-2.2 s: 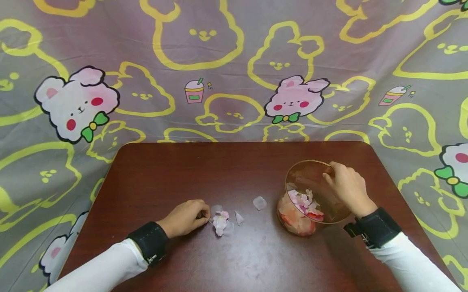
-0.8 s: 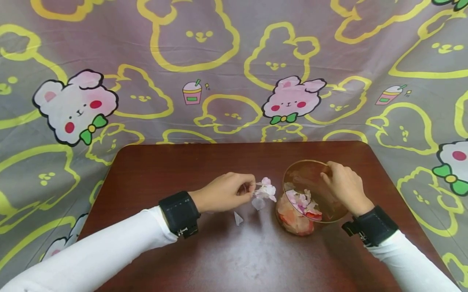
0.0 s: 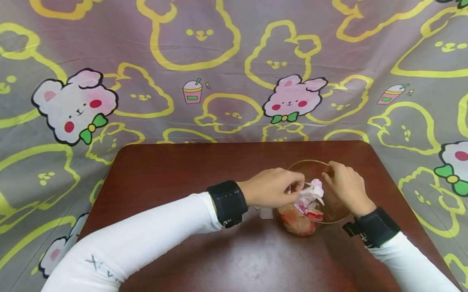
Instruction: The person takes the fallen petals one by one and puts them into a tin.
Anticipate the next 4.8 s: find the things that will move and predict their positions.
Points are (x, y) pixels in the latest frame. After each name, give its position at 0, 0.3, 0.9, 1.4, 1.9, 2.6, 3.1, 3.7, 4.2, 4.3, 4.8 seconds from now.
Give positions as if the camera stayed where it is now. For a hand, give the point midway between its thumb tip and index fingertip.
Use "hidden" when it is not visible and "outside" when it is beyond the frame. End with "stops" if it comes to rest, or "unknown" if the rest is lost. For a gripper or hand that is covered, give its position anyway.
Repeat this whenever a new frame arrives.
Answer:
pink and white petal cluster: (313, 191) (317, 188) (299, 200) stops
round pale petal: (214, 210) (214, 210) (214, 210) (214, 210) (214, 210) (210, 207) (231, 191) (290, 170) (314, 196) hidden hidden
left hand: (284, 192) (289, 188) (287, 185) (246, 173) (208, 186) (199, 204) (220, 190) (278, 172) (299, 194) (296, 197) (297, 186)

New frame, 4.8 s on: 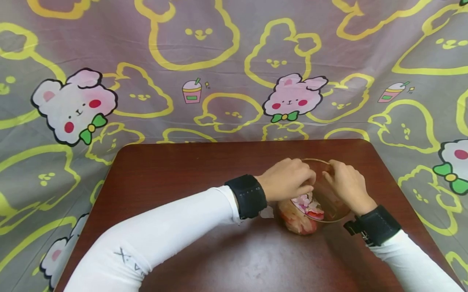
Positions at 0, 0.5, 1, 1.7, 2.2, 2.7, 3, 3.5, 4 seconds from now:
pointed pale petal: (239, 218) (239, 218) (239, 218) (238, 220) (240, 215) (254, 184) (272, 167) (310, 185) hidden
left hand: (297, 186) (251, 165) (232, 196) (230, 217) (230, 211) (244, 183) (262, 168) (295, 183) (292, 200)

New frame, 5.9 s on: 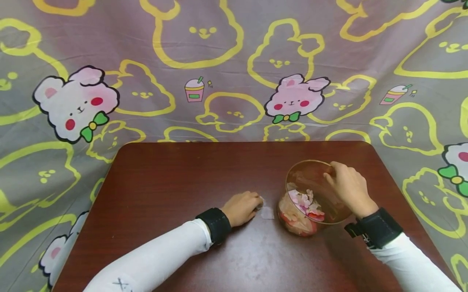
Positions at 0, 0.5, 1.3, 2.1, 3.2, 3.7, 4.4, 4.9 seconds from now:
squarish pale petal: (261, 202) (257, 206) (270, 173) (309, 191) hidden hidden hidden hidden
left hand: (248, 207) (245, 206) (256, 170) (297, 188) (260, 170) (244, 191) (258, 215) (253, 215)

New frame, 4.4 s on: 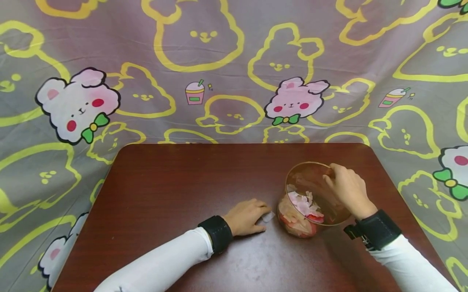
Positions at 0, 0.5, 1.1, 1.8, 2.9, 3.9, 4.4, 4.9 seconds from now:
translucent pale petal: (268, 217) (263, 221) (260, 190) (301, 166) hidden hidden hidden hidden
left hand: (257, 216) (252, 216) (249, 189) (289, 166) (295, 197) (285, 174) (259, 180) (238, 187)
right hand: (311, 176) (311, 176) (311, 176) (312, 176) (312, 176) (305, 165) (292, 168) (272, 182)

